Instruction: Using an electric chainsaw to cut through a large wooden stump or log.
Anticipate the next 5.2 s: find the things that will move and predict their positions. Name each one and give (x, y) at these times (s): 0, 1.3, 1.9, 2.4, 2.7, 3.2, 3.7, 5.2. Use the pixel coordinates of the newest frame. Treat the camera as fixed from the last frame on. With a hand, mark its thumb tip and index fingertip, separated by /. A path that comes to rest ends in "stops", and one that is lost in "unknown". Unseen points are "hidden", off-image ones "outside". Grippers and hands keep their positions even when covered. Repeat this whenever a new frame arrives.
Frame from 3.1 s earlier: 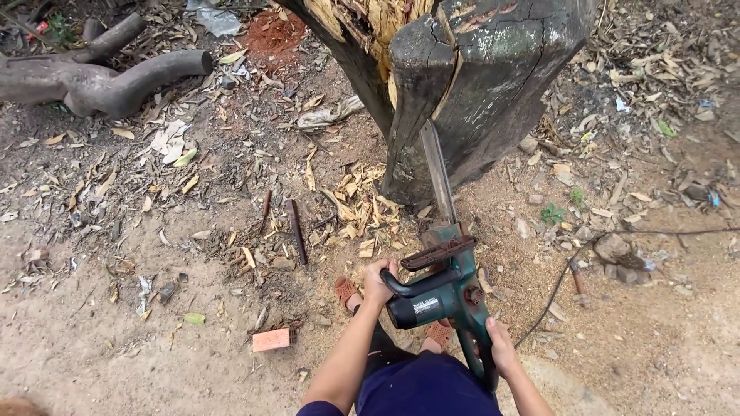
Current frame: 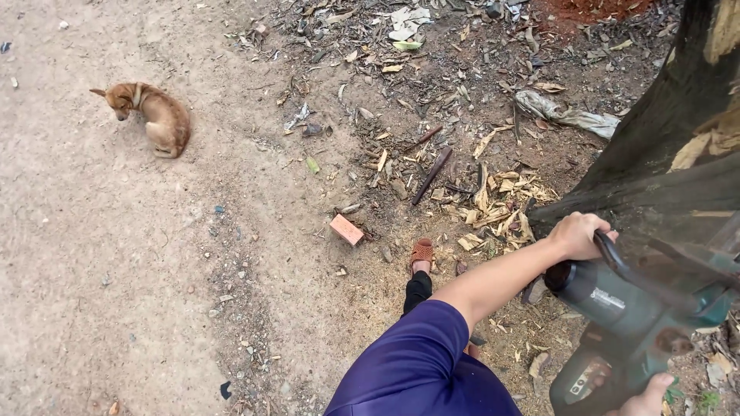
teal corded electric chainsaw: (647, 318) (583, 342) (571, 350) (589, 335) (620, 309) (600, 325) (583, 337) (619, 322)
left hand: (616, 235)/(597, 248) (549, 271)/(527, 280) (536, 280)/(517, 288) (552, 264)/(537, 276) (580, 237)/(563, 246) (563, 253)/(545, 262) (548, 268)/(527, 278) (581, 248)/(560, 257)
right hand: (671, 375)/(624, 355) (590, 401)/(546, 398) (581, 407)/(538, 409) (595, 391)/(553, 391) (624, 369)/(589, 364) (604, 379)/(567, 376) (586, 395)/(544, 394) (626, 383)/(585, 378)

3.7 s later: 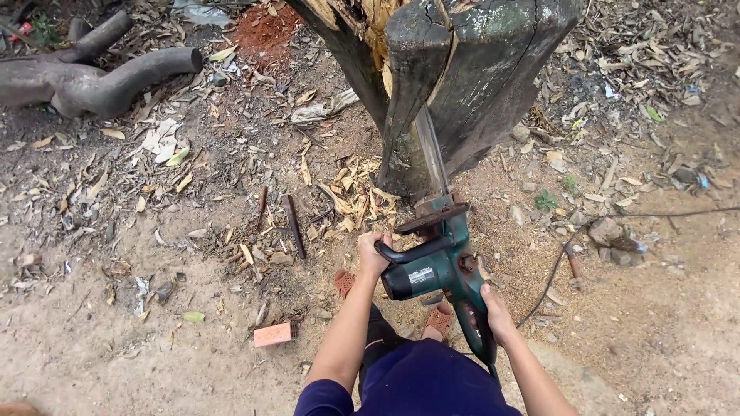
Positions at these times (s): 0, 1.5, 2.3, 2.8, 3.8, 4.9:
teal corded electric chainsaw: (447, 251) (451, 222) (450, 256) (450, 228) (446, 231) (448, 258)
left hand: (388, 232)/(385, 251) (389, 201)/(385, 220) (390, 238)/(389, 256) (389, 212)/(392, 228) (391, 212)/(387, 220) (391, 241)/(387, 258)
right hand: (484, 283)/(470, 309) (491, 252)/(476, 272) (484, 294)/(485, 285) (468, 275)/(484, 254) (464, 287)/(475, 267) (466, 311)/(478, 286)

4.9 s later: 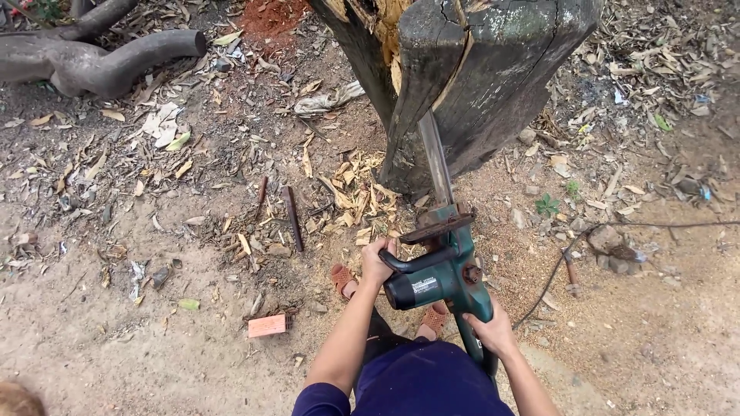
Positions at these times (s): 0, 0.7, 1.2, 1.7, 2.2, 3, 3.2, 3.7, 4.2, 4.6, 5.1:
teal corded electric chainsaw: (451, 260) (448, 218) (435, 229) (440, 248) (448, 264) (451, 232) (447, 203) (447, 209) (448, 238) (449, 247) (449, 254)
left hand: (393, 239)/(389, 257) (389, 196)/(384, 213) (385, 202)/(380, 210) (385, 230)/(382, 242) (390, 237)/(385, 254) (392, 211)/(386, 228) (387, 183)/(382, 199) (386, 189)/(382, 206) (389, 216)/(383, 236) (390, 225)/(385, 245) (392, 234)/(387, 253)
right hand: (466, 314)/(479, 289) (464, 273)/(473, 258) (452, 278)/(471, 258) (458, 300)/(475, 277) (461, 315)/(477, 292) (464, 287)/(476, 272) (462, 261)/(474, 254) (460, 266)/(470, 256) (461, 293)/(471, 278) (462, 301)/(474, 286) (463, 309)/(473, 290)

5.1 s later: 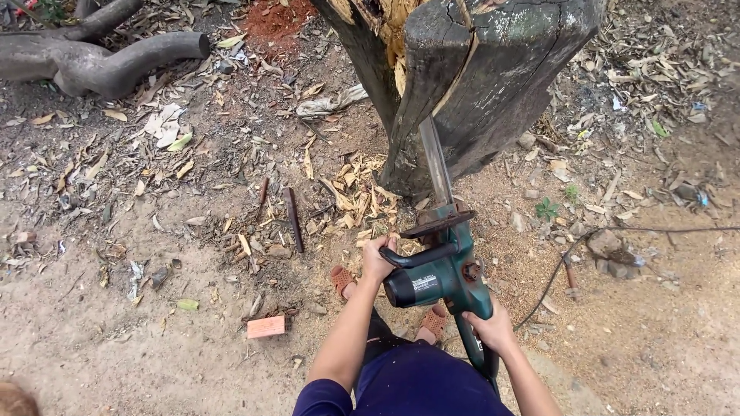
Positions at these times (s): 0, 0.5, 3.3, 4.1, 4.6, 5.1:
teal corded electric chainsaw: (451, 259) (451, 230) (463, 203) (455, 233) (453, 241) (456, 253)
left hand: (394, 238)/(389, 257) (395, 209)/(390, 226) (400, 175)/(404, 179) (401, 205)/(398, 218) (402, 220)/(399, 230) (416, 239)/(408, 226)
right hand: (465, 314)/(475, 295) (464, 286)/(475, 275) (478, 244)/(497, 233) unknown

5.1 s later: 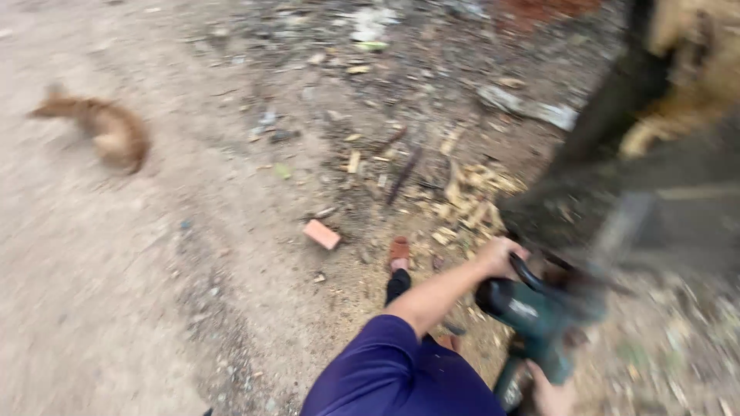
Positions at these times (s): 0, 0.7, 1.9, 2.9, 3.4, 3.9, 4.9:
teal corded electric chainsaw: (550, 318) (569, 296) (553, 303) (541, 312) (535, 314) (531, 318) (520, 299)
left hand: (523, 276)/(526, 260) (529, 237)/(516, 246) (517, 241)/(504, 250) (508, 255)/(492, 262) (503, 258)/(490, 267) (501, 263)/(488, 270) (496, 246)/(483, 252)
right hand: (528, 361)/(548, 367) (541, 349)/(554, 355) (537, 352)/(547, 352) (510, 356)/(521, 364) (512, 361)/(522, 368) (500, 360)/(512, 366) (489, 338)/(497, 346)

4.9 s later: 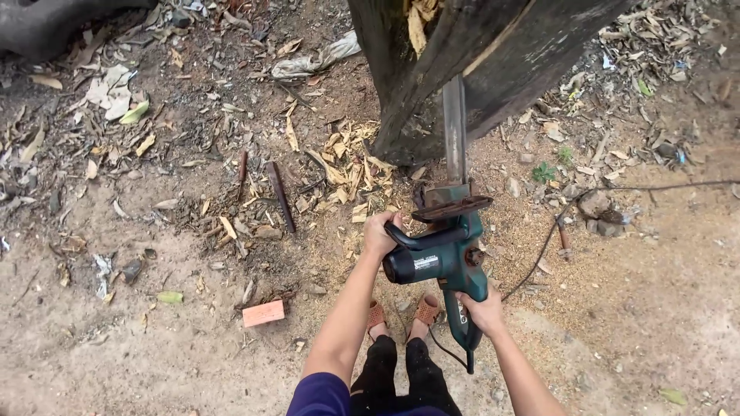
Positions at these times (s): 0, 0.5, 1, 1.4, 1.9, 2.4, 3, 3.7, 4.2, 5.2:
teal corded electric chainsaw: (453, 240) (443, 244) (437, 244) (445, 230) (442, 233) (433, 231) (419, 222) (412, 224) (411, 219) (407, 225)
left hand: (400, 215)/(396, 229) (392, 217)/(386, 233) (389, 215)/(385, 231) (394, 202)/(389, 219) (392, 209)/(388, 224) (387, 206)/(379, 220) (378, 195)/(371, 208) (375, 199)/(367, 210) (372, 194)/(364, 205) (370, 202)/(364, 214)
right hand: (459, 293)/(470, 292) (446, 292)/(457, 289) (439, 290)/(450, 283) (443, 277)/(453, 269) (442, 278)/(456, 269) (451, 270)/(443, 258) (428, 253)/(423, 246) (421, 253)/(413, 251) (421, 246)/(413, 251) (413, 252)/(408, 248)

